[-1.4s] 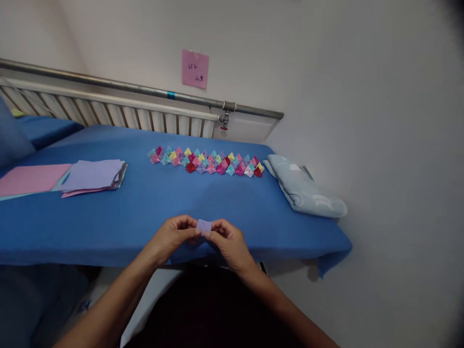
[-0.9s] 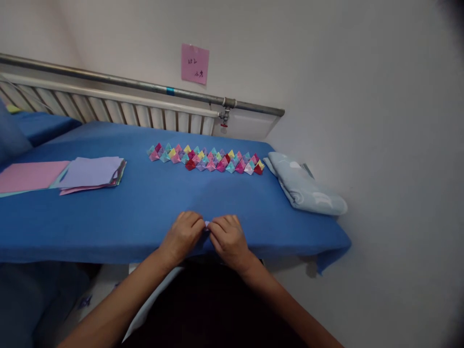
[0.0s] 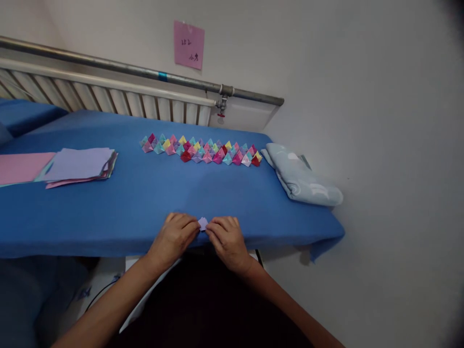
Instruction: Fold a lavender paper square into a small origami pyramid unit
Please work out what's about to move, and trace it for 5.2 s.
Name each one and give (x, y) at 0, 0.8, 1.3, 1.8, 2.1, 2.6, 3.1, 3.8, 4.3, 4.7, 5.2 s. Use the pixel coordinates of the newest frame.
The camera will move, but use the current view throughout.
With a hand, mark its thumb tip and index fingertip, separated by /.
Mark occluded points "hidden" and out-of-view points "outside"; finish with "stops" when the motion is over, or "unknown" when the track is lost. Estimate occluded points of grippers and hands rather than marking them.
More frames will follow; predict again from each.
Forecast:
small lavender folded origami piece: (203, 223) (204, 223) (204, 223) (202, 222) (203, 223) (204, 223) (205, 218) (201, 216) (200, 186) (195, 167) (195, 168)
left hand: (198, 228)/(202, 227) (200, 219)/(195, 225) (200, 220)/(193, 222) (197, 221)/(189, 221) (196, 222)/(187, 219) (203, 223)/(191, 219) (200, 217)/(194, 217) (195, 212)/(208, 208) (195, 185)/(195, 188) (191, 167)/(192, 169) (195, 166)/(193, 169)
right hand: (208, 229)/(204, 229) (210, 223)/(211, 228) (208, 223)/(210, 225) (209, 223)/(210, 226) (209, 223)/(210, 225) (210, 224)/(211, 226) (212, 224)/(212, 223) (210, 216)/(208, 212) (219, 185)/(217, 183) (198, 162)/(196, 160) (197, 165)/(195, 165)

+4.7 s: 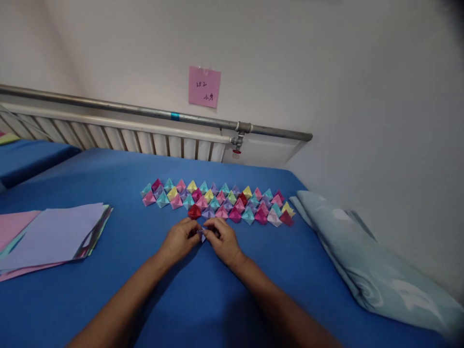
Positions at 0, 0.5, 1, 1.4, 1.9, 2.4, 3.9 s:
right hand: (207, 229)/(205, 227) (206, 232)/(203, 233) (206, 232)/(204, 236) (207, 231)/(204, 236) (215, 230)/(208, 230) (212, 235)/(205, 236) (209, 243)/(200, 245)

